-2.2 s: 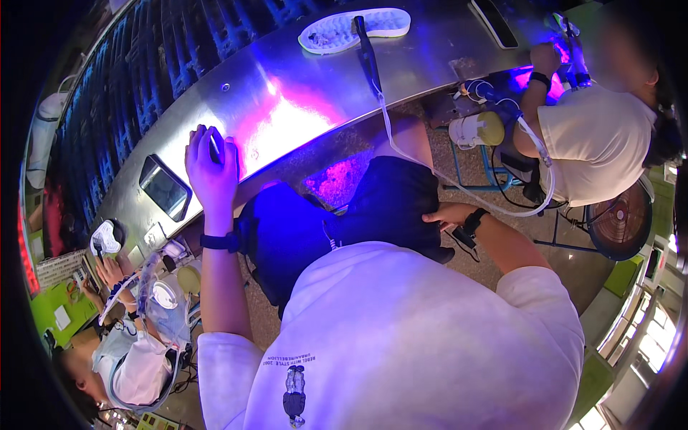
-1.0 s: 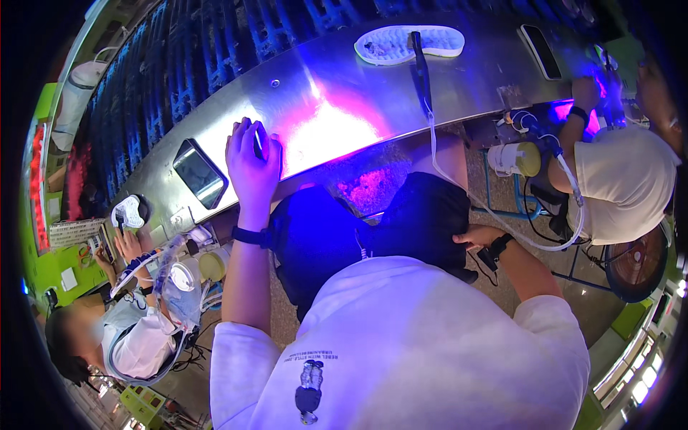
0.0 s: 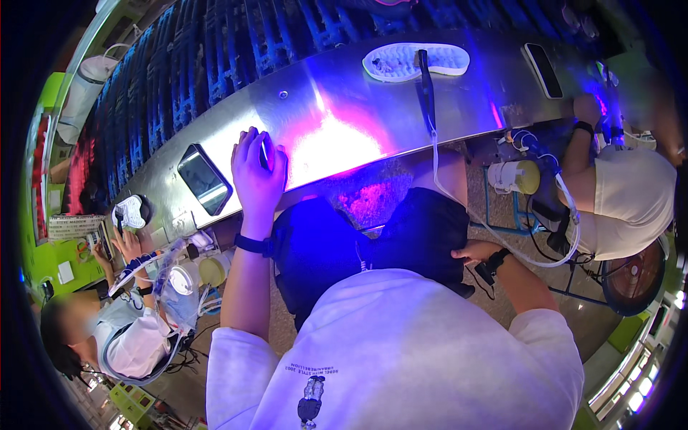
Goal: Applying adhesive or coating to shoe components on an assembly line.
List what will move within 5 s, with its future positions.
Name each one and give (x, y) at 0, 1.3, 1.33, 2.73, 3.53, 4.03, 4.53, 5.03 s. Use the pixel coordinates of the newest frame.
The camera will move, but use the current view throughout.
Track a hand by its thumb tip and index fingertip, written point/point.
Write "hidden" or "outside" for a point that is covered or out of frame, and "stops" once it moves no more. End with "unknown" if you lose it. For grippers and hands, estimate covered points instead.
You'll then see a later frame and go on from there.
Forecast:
black glue brush with feed tube: (427, 90) (427, 90) (427, 90) (427, 90) (429, 82) (470, 102) (452, 175) (453, 181)
left hand: (279, 148)/(262, 134) (278, 149)/(263, 134) (278, 149)/(263, 134) (271, 151)/(258, 136) (276, 152)/(263, 137) (408, 216)/(401, 177) (404, 251)/(400, 232) (405, 257)/(410, 242)
right hand: (449, 255)/(447, 247) (450, 255)/(448, 249) (450, 255)/(449, 249) (458, 152)/(460, 141) (424, 108)/(430, 98) (456, 138)/(457, 96) (427, 208)/(451, 139) (428, 214)/(451, 147)

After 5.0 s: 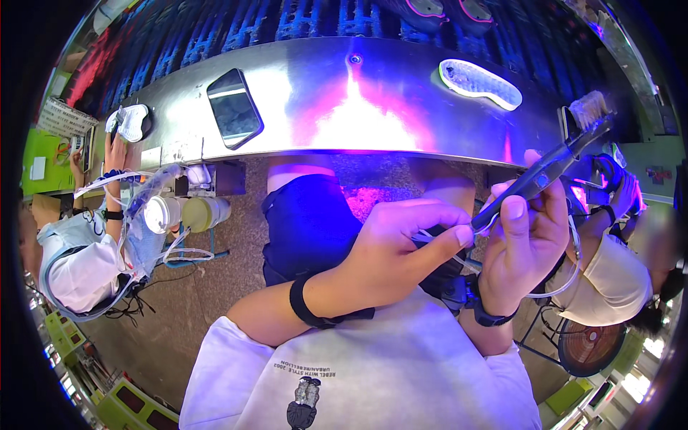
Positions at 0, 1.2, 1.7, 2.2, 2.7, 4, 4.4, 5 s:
black glue brush with feed tube: (543, 172) (501, 155) (498, 147) (488, 144) (489, 153) (480, 152) (479, 155) (478, 163)
left hand: (464, 237)/(465, 227) (460, 248)/(468, 244) (451, 249)/(459, 247) (457, 248)/(462, 247) (457, 246)/(465, 253) (451, 256)/(455, 259) (449, 256)/(463, 251) (450, 259)/(461, 261)
right hand: (511, 196)/(528, 153) (494, 177)/(485, 144) (467, 187)/(488, 148) (456, 189)/(479, 149) (468, 190)/(473, 158) (455, 198)/(468, 158) (458, 200)/(465, 159) (462, 199)/(461, 166)

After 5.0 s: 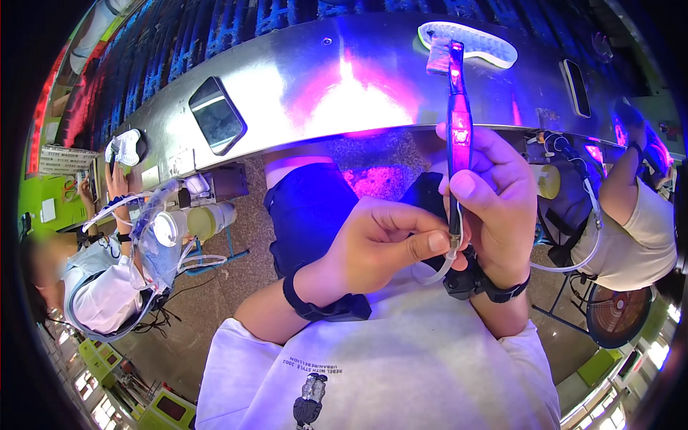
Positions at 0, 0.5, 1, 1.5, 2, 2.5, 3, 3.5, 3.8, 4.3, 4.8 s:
black glue brush with feed tube: (459, 127) (484, 126) (510, 130) (598, 96) (501, 110) (542, 104) (519, 113) (517, 136) (522, 142) (448, 124) (430, 118)
gray shoe upper with pink trim: hidden hidden outside outside outside outside (343, 36) (342, 83) (362, 86) (342, 141) (348, 147)
left hand: (443, 242)/(458, 242) (418, 226)/(445, 228) (214, 265)/(246, 284) (232, 168)/(247, 149) outside outside (289, 67)/(306, 49) (427, 145)/(449, 100) (395, 128)/(421, 80) (390, 207)/(365, 150) (371, 208)/(378, 179)
right hand: (445, 172)/(445, 133) (490, 169)/(459, 119) (508, 149)/(506, 119) (591, 117)/(591, 89) (490, 133)/(489, 119) (535, 127)/(534, 104) (513, 138)/(519, 112) (513, 158)/(514, 138) (517, 159)/(517, 145) (452, 140)/(451, 116) (433, 132)/(433, 112)

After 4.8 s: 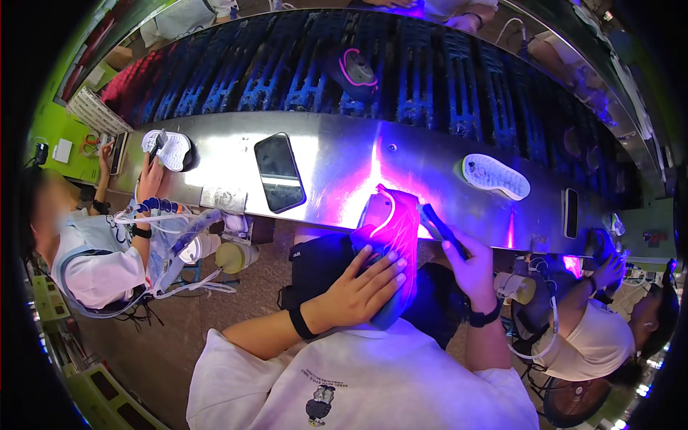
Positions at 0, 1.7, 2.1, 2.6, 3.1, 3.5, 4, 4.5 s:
black glue brush with feed tube: (445, 232) (467, 278) (470, 282) (478, 282) (481, 291) (500, 288) (520, 242) (487, 221)
gray shoe upper with pink trim: (387, 253) (411, 255) (415, 256) (428, 252) (441, 245) (457, 234) (458, 193) (449, 181)
left hand: (384, 293)/(397, 275) (407, 290)/(428, 258) (407, 289)/(432, 253) (434, 281)/(449, 236) (453, 272)/(459, 223) (471, 264)/(475, 202) (483, 235)/(476, 159) (420, 220)/(439, 150)
right hand: (445, 245)/(449, 228) (462, 291)/(461, 271) (468, 295)/(467, 276) (473, 295)/(473, 278) (475, 306)/(475, 286) (488, 300)/(498, 283) (513, 255)/(524, 232) (485, 233)/(489, 213)

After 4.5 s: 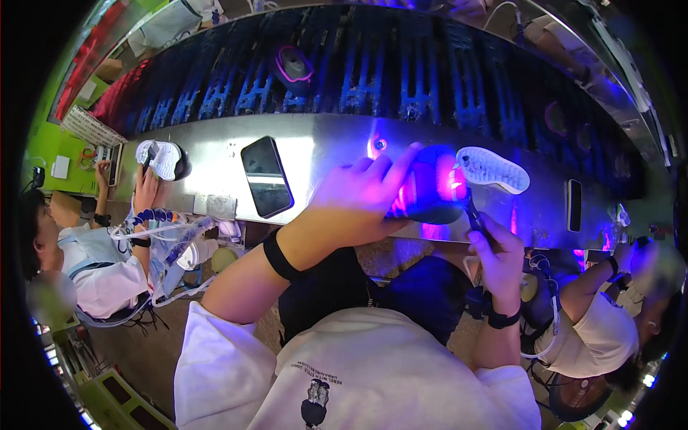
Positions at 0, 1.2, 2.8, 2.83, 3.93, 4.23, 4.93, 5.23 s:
black glue brush with feed tube: (477, 220) (486, 239) (482, 250) (483, 253) (498, 270) (506, 279) (517, 257) (519, 251)
gray shoe upper with pink trim: (419, 185) (425, 252) (427, 259) (429, 259) (428, 239) (426, 237) (422, 248) (414, 240)
left hand: (398, 223)/(413, 147) (436, 284)/(431, 232) (435, 245)/(431, 223) (437, 243)/(434, 218) (434, 213)/(426, 194) (424, 200)/(421, 191) (390, 203)/(410, 212) (377, 190)/(399, 199)
right hand: (475, 234)/(479, 211) (480, 256)/(486, 234) (480, 269)/(488, 245) (482, 269)/(490, 245) (497, 287)/(497, 263) (504, 294)/(506, 272) (517, 275)/(522, 248) (521, 271)/(525, 241)

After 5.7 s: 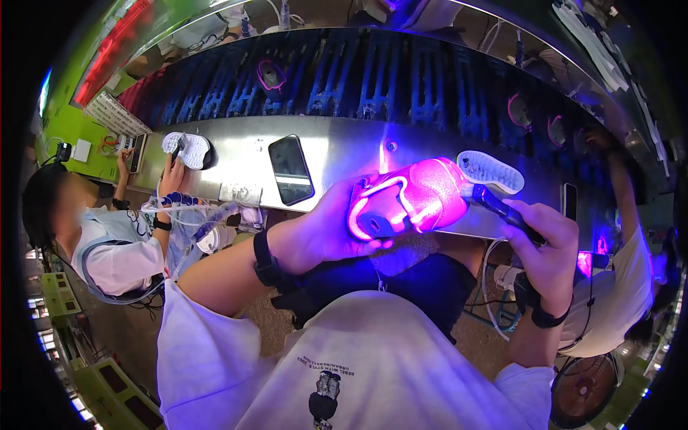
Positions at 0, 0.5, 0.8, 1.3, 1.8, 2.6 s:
black glue brush with feed tube: (504, 212) (510, 204) (510, 199) (492, 206) (487, 242) (472, 247)
gray shoe upper with pink trim: (409, 199) (421, 202) (427, 205) (416, 209) (417, 214) (421, 187)
left hand: (372, 167)/(409, 190) (391, 188)/(437, 218) (395, 199)/(431, 227) (396, 205)/(432, 235) (389, 200)/(431, 234) (403, 167)/(418, 151)
right hand: (507, 231)/(508, 200) (514, 222)/(517, 190) (517, 218)/(518, 185) (488, 219)/(490, 190) (476, 249)/(480, 224) (468, 264)/(469, 238)

